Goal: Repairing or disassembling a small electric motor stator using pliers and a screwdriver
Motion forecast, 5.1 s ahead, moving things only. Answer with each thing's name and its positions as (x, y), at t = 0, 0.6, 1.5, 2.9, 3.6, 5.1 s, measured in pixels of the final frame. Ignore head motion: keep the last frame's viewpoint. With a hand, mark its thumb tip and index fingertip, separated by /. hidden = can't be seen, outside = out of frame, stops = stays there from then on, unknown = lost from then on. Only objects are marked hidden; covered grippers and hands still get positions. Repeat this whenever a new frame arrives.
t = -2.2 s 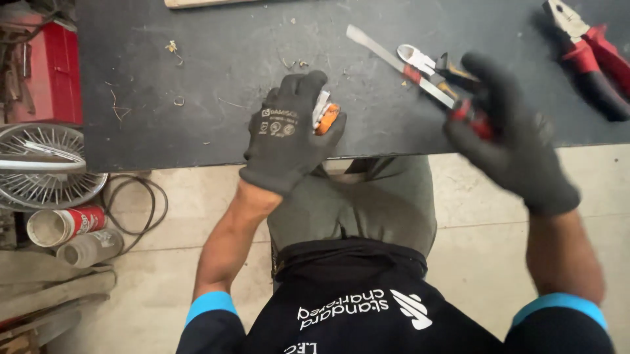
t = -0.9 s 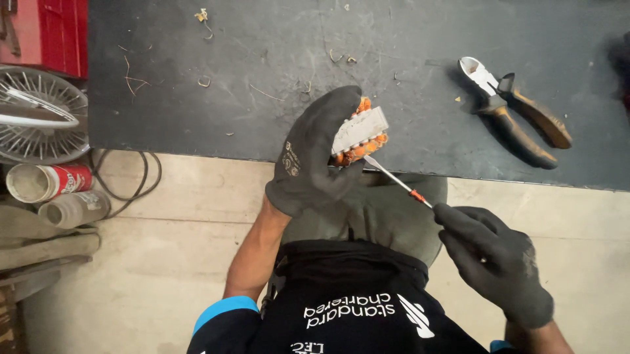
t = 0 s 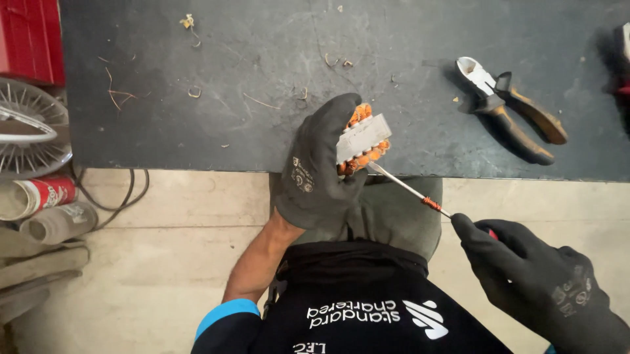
flat screwdriver with red and black handle: (431, 204) (415, 194) (418, 195) (402, 187) (423, 179) (414, 182)
left hand: (364, 159)/(349, 107) (367, 156)/(351, 106) (356, 163)/(350, 113) (370, 160)/(342, 102) (354, 157)/(350, 110) (352, 161)/(362, 164)
right hand: (483, 257)/(466, 224) (452, 240)/(439, 208) (444, 236)/(441, 210) (412, 225)/(412, 201) (470, 221)/(447, 190) (430, 218)/(429, 189)

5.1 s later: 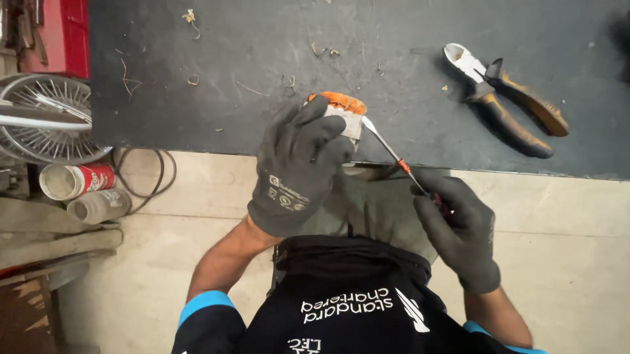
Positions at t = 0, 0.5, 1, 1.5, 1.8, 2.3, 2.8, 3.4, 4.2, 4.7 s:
small motor stator with copper windings: (341, 118) (335, 120) (327, 118) (333, 123) (337, 125) (339, 123) (347, 117) (330, 120) (318, 126) (317, 124)
flat screwdriver with red and black handle: (405, 167) (383, 161) (387, 172) (395, 181) (392, 182) (383, 177) (374, 158) (411, 154) (332, 110) (340, 111)
left hand: (339, 144)/(345, 145) (312, 137)/(324, 141) (308, 149)/(306, 103) (313, 86)/(345, 94) (318, 85)/(348, 96) (308, 82)/(350, 90) (333, 89)/(353, 76) (346, 161)/(342, 135) (294, 141)/(302, 140) (316, 148)/(311, 146)
right hand: (421, 204)/(419, 174) (397, 194)/(392, 168) (405, 196)/(397, 175) (415, 213)/(408, 189) (411, 214)/(405, 192) (401, 207)/(390, 184) (391, 186)/(385, 175) (420, 184)/(424, 164) (319, 152)/(330, 119) (318, 153)/(332, 121)

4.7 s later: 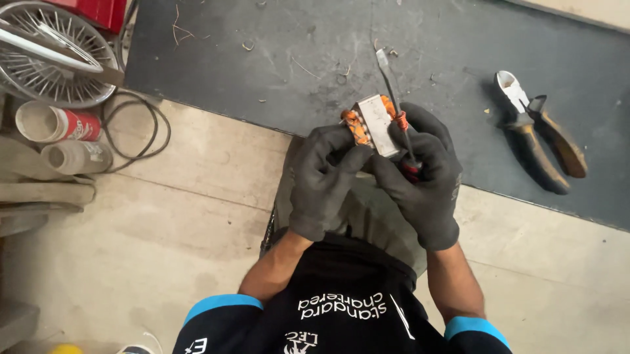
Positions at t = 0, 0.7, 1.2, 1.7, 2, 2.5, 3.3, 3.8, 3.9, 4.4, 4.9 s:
small motor stator with copper windings: (374, 126) (371, 131) (369, 131) (373, 125) (372, 129) (369, 129) (374, 128) (369, 133) (371, 132) (371, 132) (368, 137)
flat screwdriver with red and black handle: (401, 119) (393, 123) (390, 127) (399, 117) (401, 122) (402, 125) (395, 117) (390, 121) (392, 120) (389, 121) (390, 126)
piece of pale binding string: hidden (353, 156) (349, 152) (354, 151) hidden hidden (371, 169) (368, 172) (371, 170) (378, 174) (365, 174)
left hand: (368, 149)/(359, 146) (345, 148)/(343, 154) (340, 152)/(331, 157) (355, 177)/(354, 143) (356, 143)/(356, 155) (351, 142)/(342, 169) (358, 129)/(347, 112) (356, 165)/(357, 137) (352, 162)/(351, 142) (355, 154)/(354, 131) (353, 169)/(354, 141)

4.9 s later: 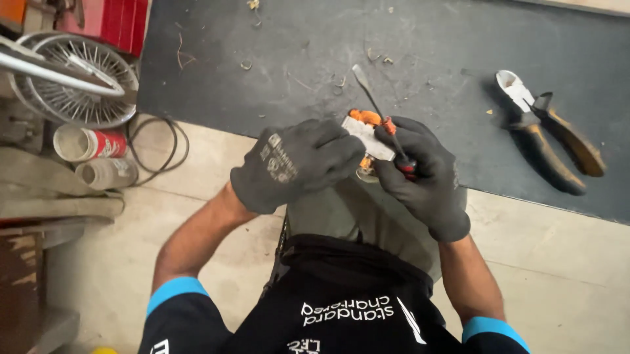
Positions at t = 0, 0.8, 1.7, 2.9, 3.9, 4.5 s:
piece of pale binding string: (365, 174) (366, 167) hidden (297, 91) hidden hidden
left hand: (353, 170)/(353, 142) (355, 165)/(356, 141) (357, 159)/(346, 168) (285, 97)/(269, 80) (334, 136)/(329, 133) (328, 133)/(327, 127)

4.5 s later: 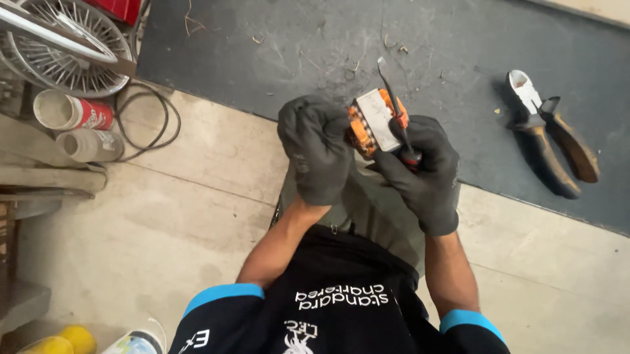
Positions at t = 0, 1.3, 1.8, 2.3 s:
small motor stator with copper windings: (376, 122) (398, 114) (395, 103) (393, 109)
flat screwdriver with red and black handle: (401, 118) (463, 160) hidden hidden
left hand: (352, 118)/(347, 112) (358, 137)/(358, 128) (363, 110)/(363, 116) (369, 135)/(359, 117)
right hand: (376, 149)/(397, 125) (515, 219)/(509, 181) unknown

